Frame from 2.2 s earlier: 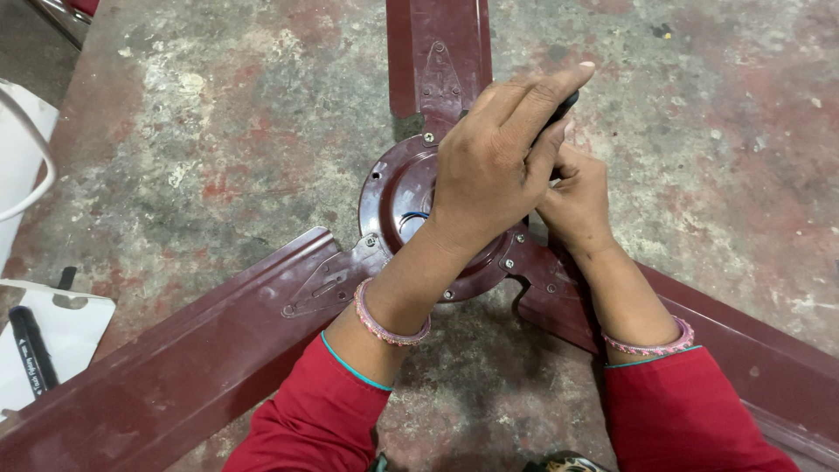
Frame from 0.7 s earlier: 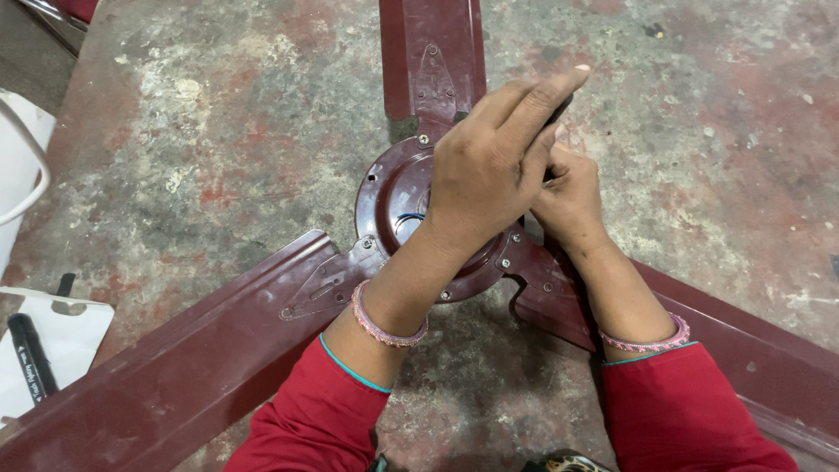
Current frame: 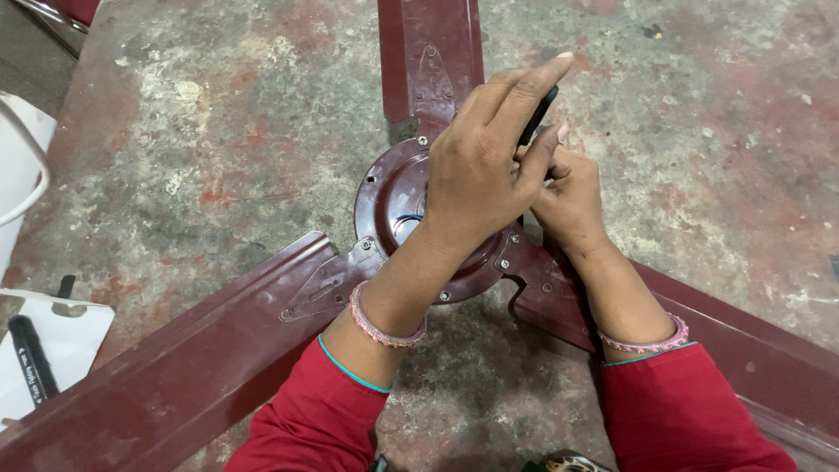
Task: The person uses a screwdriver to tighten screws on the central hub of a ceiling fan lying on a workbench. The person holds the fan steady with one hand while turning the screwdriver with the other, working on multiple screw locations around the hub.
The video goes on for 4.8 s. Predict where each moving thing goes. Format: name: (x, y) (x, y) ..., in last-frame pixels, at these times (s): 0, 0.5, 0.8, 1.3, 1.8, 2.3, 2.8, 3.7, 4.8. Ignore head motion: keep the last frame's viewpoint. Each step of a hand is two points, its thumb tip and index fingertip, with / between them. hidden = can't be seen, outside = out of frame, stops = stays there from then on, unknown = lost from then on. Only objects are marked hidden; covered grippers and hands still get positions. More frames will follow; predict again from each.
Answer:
black-handled screwdriver: (530, 128) (535, 118) hidden hidden hidden (540, 118) (528, 129) (536, 120) (545, 116)
left hand: (562, 127)/(559, 65) (541, 119)/(559, 67) (522, 124)/(561, 67) (522, 130)/(570, 71) (529, 130)/(576, 74) (551, 121)/(566, 74) (545, 117)/(555, 61) (548, 118)/(562, 66) (536, 126)/(560, 67)
right hand: (511, 168)/(509, 159) (509, 167)/(508, 159) (508, 169)/(508, 159) (506, 169)/(510, 160) (507, 170)/(511, 168) (508, 168)/(510, 160) (518, 163)/(514, 156) (513, 161)/(516, 152) (515, 158)/(517, 136)

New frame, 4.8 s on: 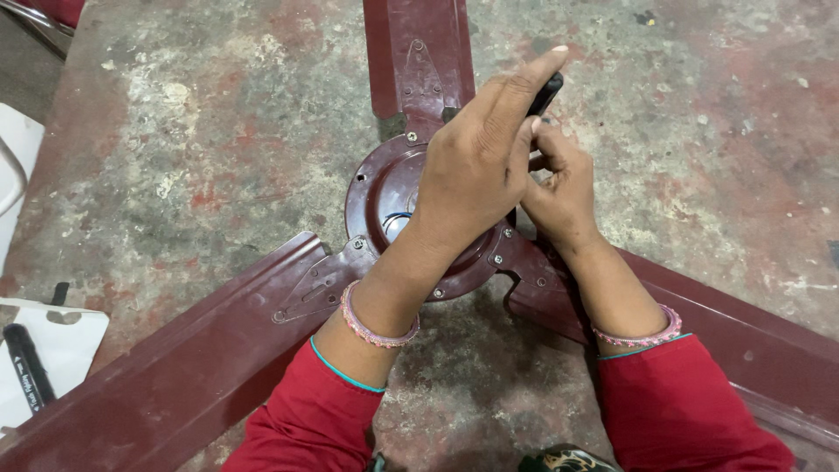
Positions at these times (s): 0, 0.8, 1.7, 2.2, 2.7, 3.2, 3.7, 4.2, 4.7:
black-handled screwdriver: (535, 110) (530, 109) (527, 119) (530, 129) (529, 120) (535, 130) (535, 121) (512, 168) (528, 190)
left hand: (526, 120)/(546, 60) (527, 117)/(543, 52) (540, 120)/(541, 56) (551, 138)/(553, 83) (538, 128)/(552, 62) (530, 137)/(570, 81) (506, 185)/(517, 140) (468, 203)/(450, 139) (465, 232)/(420, 177)
right hand: (507, 153)/(509, 131) (512, 153)/(510, 136) (510, 149)/(516, 151) (506, 151)/(516, 148) (508, 154)/(512, 155) (511, 159)/(514, 148) (523, 146)/(520, 139) (522, 187)/(519, 179) (536, 212)/(539, 197)

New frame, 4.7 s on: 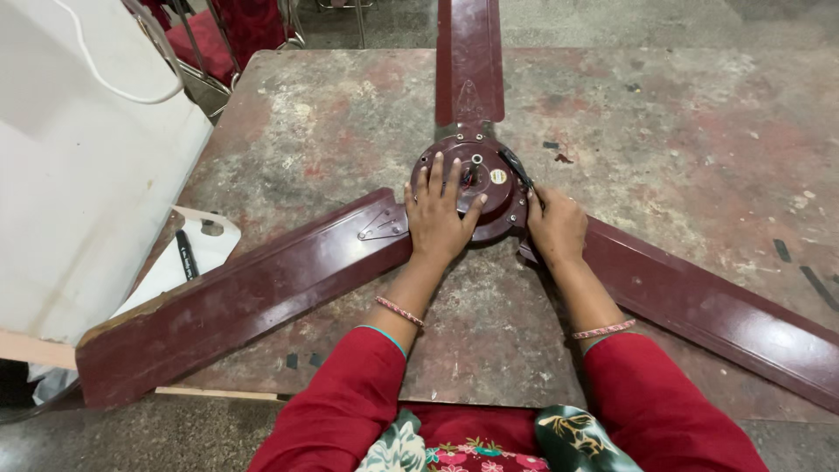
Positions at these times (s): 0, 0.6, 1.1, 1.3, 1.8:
black-handled screwdriver: (527, 182) (534, 215) (523, 273) (517, 281) (517, 281)
left hand: (482, 200)/(456, 161) (480, 222)/(456, 169) (484, 229)/(457, 169) (483, 228)/(456, 168) (487, 234)/(452, 165)
right hand: (531, 192)/(534, 185) (536, 230)/(542, 218) (539, 264)/(542, 255) (526, 229)/(535, 202) (501, 208)/(521, 167)

